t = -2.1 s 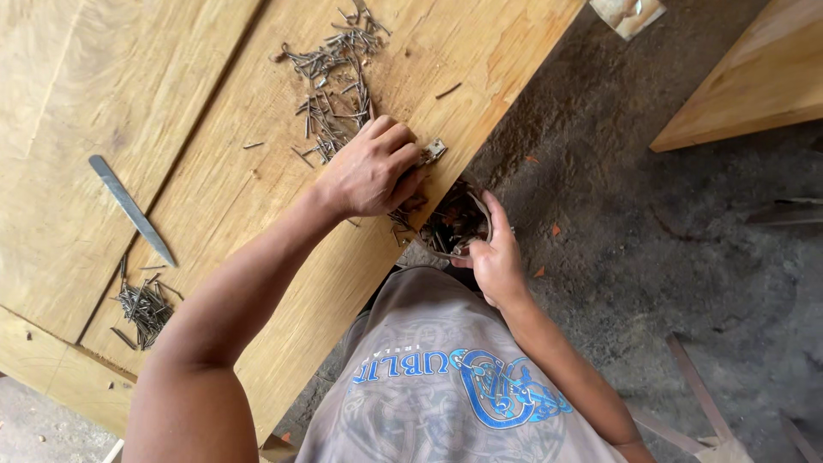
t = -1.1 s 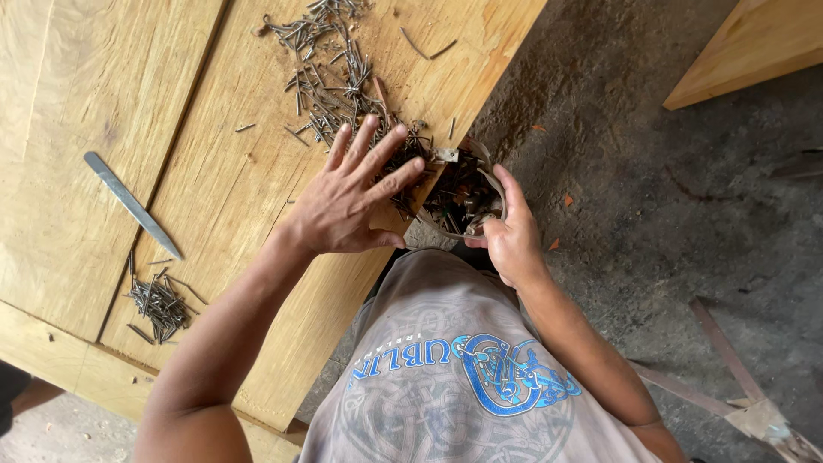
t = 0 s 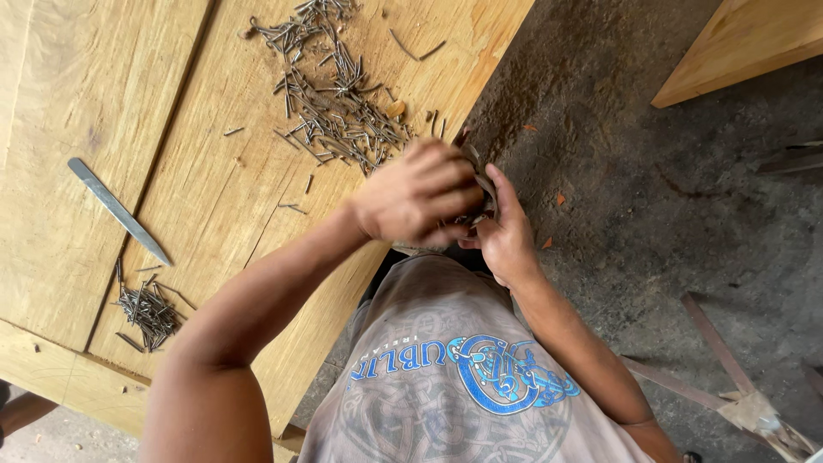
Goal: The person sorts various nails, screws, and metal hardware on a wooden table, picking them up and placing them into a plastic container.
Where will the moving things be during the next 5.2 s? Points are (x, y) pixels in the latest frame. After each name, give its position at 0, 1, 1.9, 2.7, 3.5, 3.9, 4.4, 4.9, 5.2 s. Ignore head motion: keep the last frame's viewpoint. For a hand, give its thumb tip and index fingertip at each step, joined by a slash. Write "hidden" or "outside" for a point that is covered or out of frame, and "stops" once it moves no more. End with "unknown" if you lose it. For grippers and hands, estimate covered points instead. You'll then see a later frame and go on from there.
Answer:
clear plastic container: (478, 195) (472, 187) (458, 192) (449, 186) (449, 194) (448, 194) (462, 198) (445, 193) (460, 193)
left hand: (466, 221)/(475, 182) (463, 211)/(458, 174) (450, 167)/(459, 138) (434, 121)/(452, 129) (410, 204)/(428, 168) (425, 183)/(425, 152) (450, 197)/(451, 175) (398, 164)/(379, 121) (453, 204)/(432, 146)

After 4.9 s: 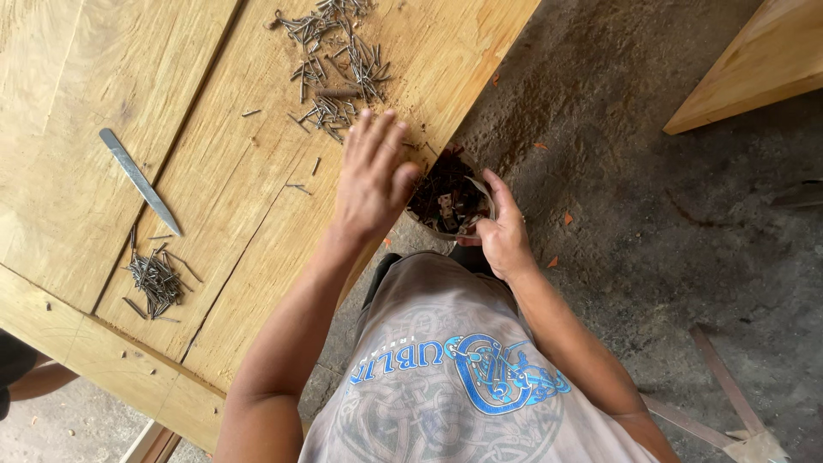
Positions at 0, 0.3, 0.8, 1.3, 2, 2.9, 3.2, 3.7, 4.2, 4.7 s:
clear plastic container: (453, 197) (468, 197) (457, 195) (460, 190) (491, 205) (429, 125) (443, 140) (505, 208) (493, 239) (489, 228)
large pile of mixed nails and screws: (337, 67) (337, 67) (337, 67) (337, 67) (337, 67) (337, 67) (337, 67) (337, 67) (320, 91) (335, 125)
left hand: (412, 162)/(397, 121) (460, 205)/(445, 149) (449, 204)/(406, 132) (438, 209)/(417, 154) (450, 218)/(426, 179) (349, 149)/(342, 100) (358, 162)/(361, 101) (434, 214)/(441, 161) (287, 21)/outside (344, 25)/outside
right hand: (480, 222)/(485, 168) (480, 224)/(485, 169) (483, 225)/(488, 169) (486, 225)/(491, 168) (530, 249)/(543, 188) (477, 151)/(467, 94) (473, 149)/(449, 123) (539, 188)/(516, 164) (531, 192)/(510, 175) (528, 186)/(508, 172)

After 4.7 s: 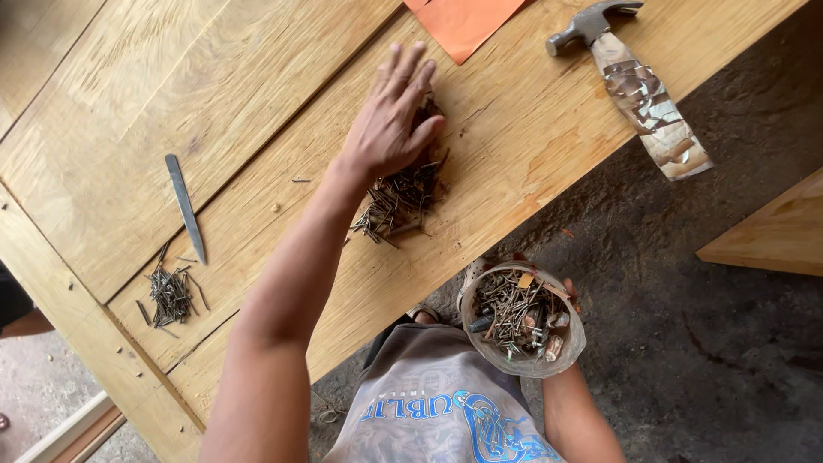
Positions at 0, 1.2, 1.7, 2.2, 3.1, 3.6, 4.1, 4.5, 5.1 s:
clear plastic container: (521, 319) (517, 321) (519, 317) (515, 302) (515, 298) (511, 296) (511, 296) (510, 292) (520, 287)
large pile of mixed nails and screws: (400, 190) (407, 222) (442, 234) (422, 231) (425, 232) (425, 232) (492, 254) (472, 269) hidden
left hand: (439, 123)/(431, 68) (467, 279)/(480, 227) (470, 260)/(463, 209) (502, 280)/(517, 252) (515, 292)/(531, 252) (445, 268)/(419, 217) (484, 291)/(497, 256) (437, 285)/(411, 243) (515, 327)/(491, 271)
right hand: (569, 291)/(551, 270) (557, 287)/(539, 272) (557, 284)/(539, 269) (545, 271)/(527, 258) (539, 273)/(522, 262) (542, 272)/(525, 261) (540, 269)/(524, 256) (549, 268)/(532, 254) (523, 261)/(500, 247)

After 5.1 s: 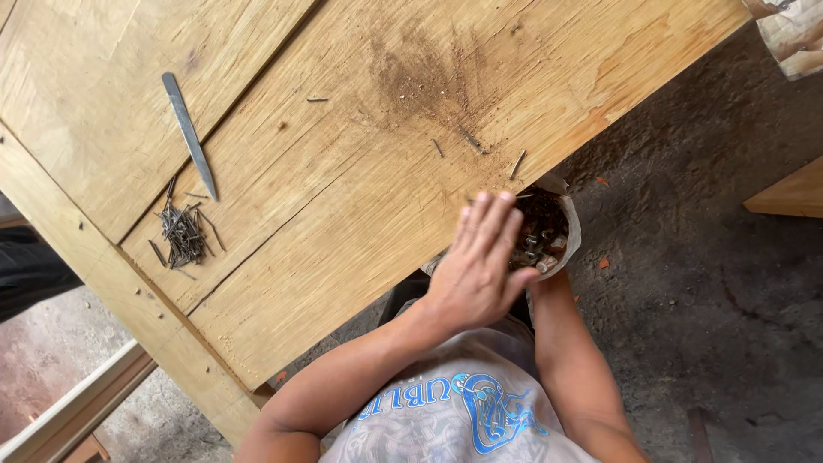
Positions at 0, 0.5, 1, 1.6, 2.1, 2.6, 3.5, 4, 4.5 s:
clear plastic container: (543, 231) (524, 237) (526, 236) (543, 230) (548, 229) (637, 304) (216, 265) (208, 249) (208, 249)
flat metal blade: (190, 136) (190, 136) (190, 136) (190, 136) (190, 136) (190, 136) (190, 136) (236, 128) (193, 125)
claw hammer: (791, 32) (791, 32) (791, 32) (791, 32) (791, 32) (791, 32) outside (508, 53) (463, 88)
left hand: (534, 273)/(511, 210) (502, 206)/(487, 134) (319, 117)/(316, 90) (501, 218)/(520, 190) (528, 273)/(542, 241) (561, 359)/(557, 350) (204, 311)/(184, 299) (229, 147)/(220, 135) (184, 160)/(184, 157)
right hand: (549, 202)/(524, 186) (560, 194)/(539, 178) (561, 196)/(539, 179) (574, 200)/(552, 181) (586, 207)/(564, 187) (643, 249)/(611, 222) (637, 41)/outside (477, 115)/(496, 49) (442, 140)/(460, 105)

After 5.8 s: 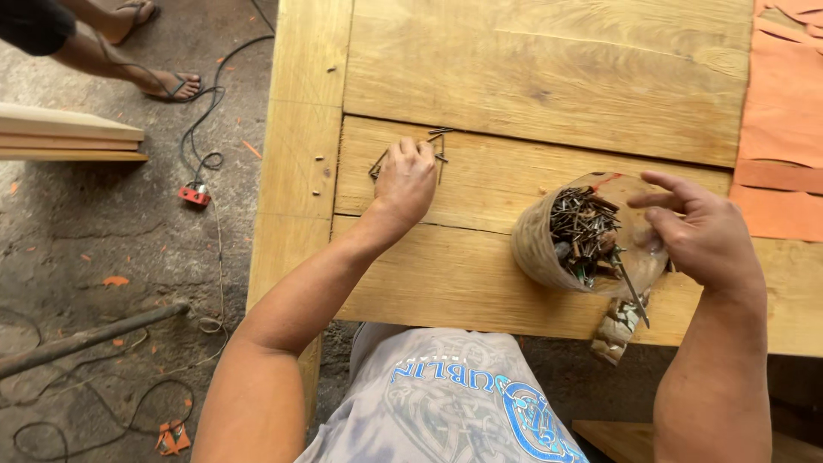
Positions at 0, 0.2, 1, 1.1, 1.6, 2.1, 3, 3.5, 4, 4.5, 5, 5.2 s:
small pile of dark nails: (409, 154) (401, 144) (367, 174) (366, 177) (406, 184) (422, 192) (268, 173) (238, 183) (286, 201) (267, 225) (265, 286) (288, 335)
left hand: (418, 165)/(415, 139) (419, 149)/(415, 138) (429, 175)/(426, 161) (432, 178)/(431, 166) (389, 193)/(361, 135) (408, 190)/(400, 185) (329, 147)/(348, 148) (318, 155)/(329, 150) (331, 172)/(348, 169) (314, 203)/(331, 193) (332, 247)/(351, 252) (348, 296)/(366, 304)
right hand: (657, 211)/(652, 173) (687, 218)/(706, 170) (436, 157)/(388, 159) (435, 159)/(395, 159) (451, 152)/(430, 154) (472, 157)/(446, 158) (348, 138)/(332, 137) (295, 175)/(278, 164) (336, 126)/(321, 113) (322, 179)/(319, 162) (405, 154)/(404, 150) (371, 124)/(369, 109)

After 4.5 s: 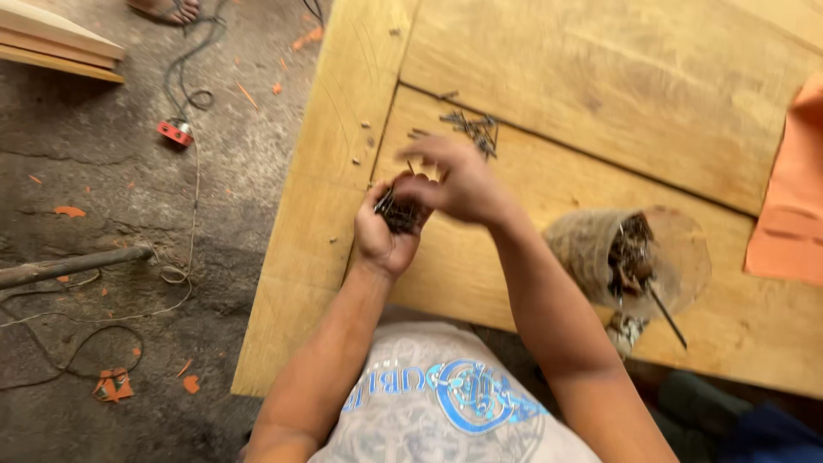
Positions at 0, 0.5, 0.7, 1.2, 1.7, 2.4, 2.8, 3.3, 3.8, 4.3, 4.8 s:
small pile of dark nails: (400, 212) (410, 273) (402, 324) (363, 297) hidden hidden hidden hidden hidden hidden hidden
left hand: (382, 185)/(408, 181) (400, 238)/(423, 249) (394, 289)/(415, 302) (358, 269)/(373, 272) (384, 260)/(399, 261) (381, 254)/(408, 251) (387, 251)/(410, 244) (385, 269)/(396, 259) (401, 289)/(400, 275) (399, 309)/(396, 286) (410, 293)/(407, 269)
right hand: (410, 167)/(412, 149) (479, 163)/(478, 159) (464, 126)/(467, 110) (359, 113)/(364, 112) (407, 143)/(421, 114) (400, 211)/(411, 187) (419, 198)/(436, 172) (407, 248)/(427, 214) (422, 239)/(438, 205) (429, 241)/(449, 210) (456, 216)/(460, 208)

